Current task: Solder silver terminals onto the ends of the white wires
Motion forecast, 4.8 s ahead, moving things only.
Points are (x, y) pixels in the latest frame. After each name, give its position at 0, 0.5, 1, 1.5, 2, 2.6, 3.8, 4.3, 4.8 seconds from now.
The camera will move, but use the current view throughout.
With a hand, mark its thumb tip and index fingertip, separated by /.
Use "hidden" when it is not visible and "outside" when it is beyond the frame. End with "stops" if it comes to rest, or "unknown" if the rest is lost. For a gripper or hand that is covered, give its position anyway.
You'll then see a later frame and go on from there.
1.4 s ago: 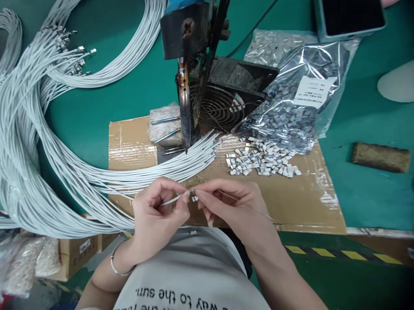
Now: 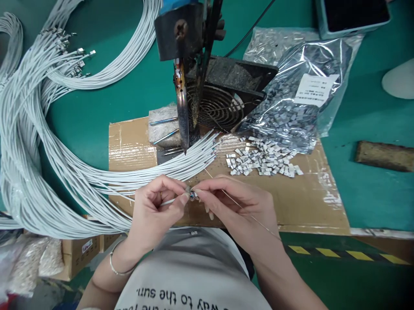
white wire: (169, 201) (168, 191) (167, 178) (166, 172) (166, 165) stops
small silver terminal: (193, 195) (194, 182) (190, 166) (188, 159) (189, 153) stops
thin solder wire: (239, 205) (235, 203) (235, 195) (233, 186) (239, 180) stops
left hand: (189, 195)/(183, 200) (187, 185)/(181, 188) (186, 171)/(180, 174) (184, 163)/(180, 166) (186, 157)/(180, 159) (185, 158)/(179, 158) (185, 157)/(178, 160) (183, 155)/(178, 160) (183, 155)/(178, 159)
right hand: (195, 189)/(191, 194) (218, 180)/(209, 160) (211, 176)/(216, 189) (207, 170)/(215, 181) (206, 163)/(214, 172) stops

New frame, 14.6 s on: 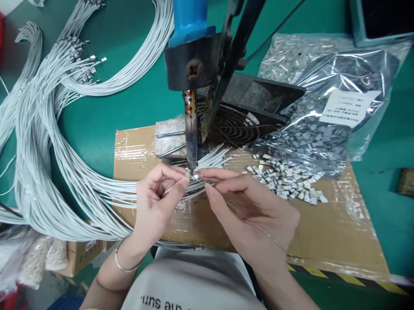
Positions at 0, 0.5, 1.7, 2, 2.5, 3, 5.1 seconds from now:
white wire: (169, 189) (169, 186) (169, 186) (170, 187) (169, 210) (166, 220) (180, 255)
small silver terminal: (196, 177) (195, 176) (195, 175) (195, 176) (195, 196) (193, 207) hidden
thin solder wire: (245, 220) (243, 216) (242, 216) (243, 219) (249, 243) (253, 267) hidden
left hand: (188, 178)/(186, 185) (188, 174)/(187, 183) (188, 174)/(186, 183) (189, 175)/(187, 184) (190, 198)/(185, 204) (186, 206)/(182, 213) (171, 253)/(179, 260)
right hand: (207, 187)/(211, 199) (205, 187)/(210, 198) (206, 187)/(208, 199) (207, 186)/(210, 198) (208, 204)/(212, 221) (209, 220)/(215, 242) unknown

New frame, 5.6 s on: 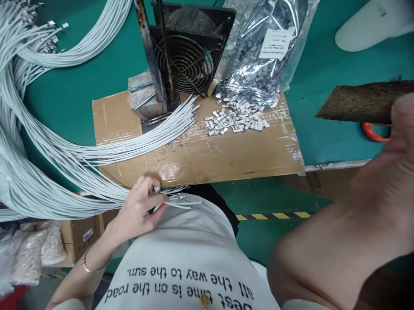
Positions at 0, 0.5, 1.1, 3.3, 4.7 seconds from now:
white wire: (173, 205) (162, 158) (150, 148) (165, 157) (172, 173)
small silver terminal: hidden hidden (163, 145) hidden (188, 169)
thin solder wire: hidden hidden (247, 140) hidden (244, 174)
brown rectangular pad: hidden (306, 117) (190, 143) (359, 115) (359, 115)
left hand: (163, 198)/(167, 203) (162, 162)/(163, 154) (165, 149)/(164, 142) (168, 162)/(164, 157) (184, 166)/(187, 172)

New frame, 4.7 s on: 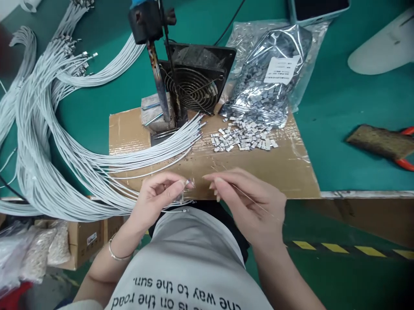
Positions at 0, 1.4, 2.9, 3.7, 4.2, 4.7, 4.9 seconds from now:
white wire: (175, 187) (188, 200) (175, 192) (174, 194) (186, 189) (168, 193) (170, 193)
small silver terminal: (190, 184) (204, 196) (195, 187) (196, 188) (196, 187) (190, 184) (193, 187)
thin solder wire: (246, 195) hidden (230, 193) (235, 195) (236, 198) (231, 206) (241, 203)
left hand: (187, 181)/(190, 187) (200, 195)/(202, 201) (202, 193)/(189, 193) (194, 187)/(192, 199) (190, 189)/(193, 200) (189, 181)/(184, 190) (191, 184)/(184, 192)
right hand: (215, 178)/(202, 180) (251, 162)/(225, 172) (196, 187)/(193, 190) (198, 189)/(195, 192) (198, 185)/(198, 193) (197, 187)/(188, 187) (199, 176)/(200, 194)

